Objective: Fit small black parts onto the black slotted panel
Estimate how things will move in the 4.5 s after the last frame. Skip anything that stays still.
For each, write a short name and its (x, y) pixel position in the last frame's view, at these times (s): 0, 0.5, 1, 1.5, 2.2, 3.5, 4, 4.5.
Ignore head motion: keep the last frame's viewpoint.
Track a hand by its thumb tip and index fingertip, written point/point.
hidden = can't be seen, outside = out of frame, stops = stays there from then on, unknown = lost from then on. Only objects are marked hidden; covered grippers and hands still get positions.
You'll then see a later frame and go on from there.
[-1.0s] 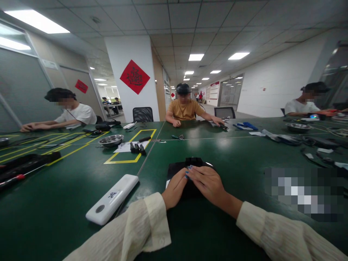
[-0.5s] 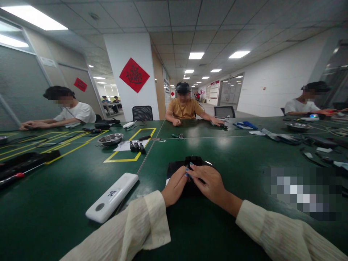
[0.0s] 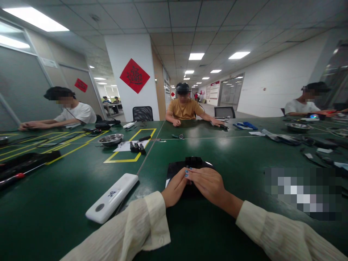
black slotted panel: (191, 181) (193, 180) (193, 179) (197, 184) (200, 188) (191, 176) stops
left hand: (189, 176)/(194, 177) (187, 174)/(190, 179) (188, 176)/(191, 182) (188, 176)/(192, 181) (162, 160)/(168, 162) (182, 169)/(181, 175) (184, 171)/(183, 176) (182, 171)/(180, 183)
right hand: (195, 180)/(186, 177) (199, 167)/(194, 155) (196, 166)/(195, 158) (199, 165)/(198, 161) (203, 163)/(196, 156) unknown

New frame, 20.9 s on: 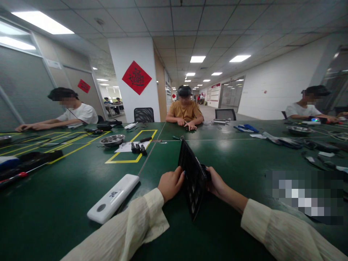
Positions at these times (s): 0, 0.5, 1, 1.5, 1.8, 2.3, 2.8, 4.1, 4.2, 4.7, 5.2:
left hand: (184, 173)/(182, 174) (183, 174)/(182, 174) (184, 174)/(183, 176) (184, 173)/(182, 177) (184, 174)/(182, 177) (184, 173)/(181, 179) (185, 174)/(181, 182) (184, 174)/(183, 175) (184, 174)/(182, 177) (184, 173)/(182, 179) (184, 175)/(182, 180)

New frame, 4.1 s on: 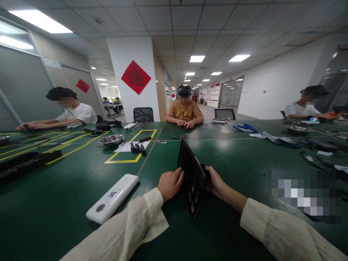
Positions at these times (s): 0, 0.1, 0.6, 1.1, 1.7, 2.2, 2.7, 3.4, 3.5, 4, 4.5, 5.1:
left hand: (183, 174)/(182, 175) (183, 174)/(182, 177) (183, 173)/(181, 179) (184, 174)/(181, 180) (183, 173)/(181, 172) (183, 173)/(182, 174) (184, 174)/(182, 177) (184, 174)/(180, 183) (184, 173)/(181, 179) (183, 174)/(181, 172) stops

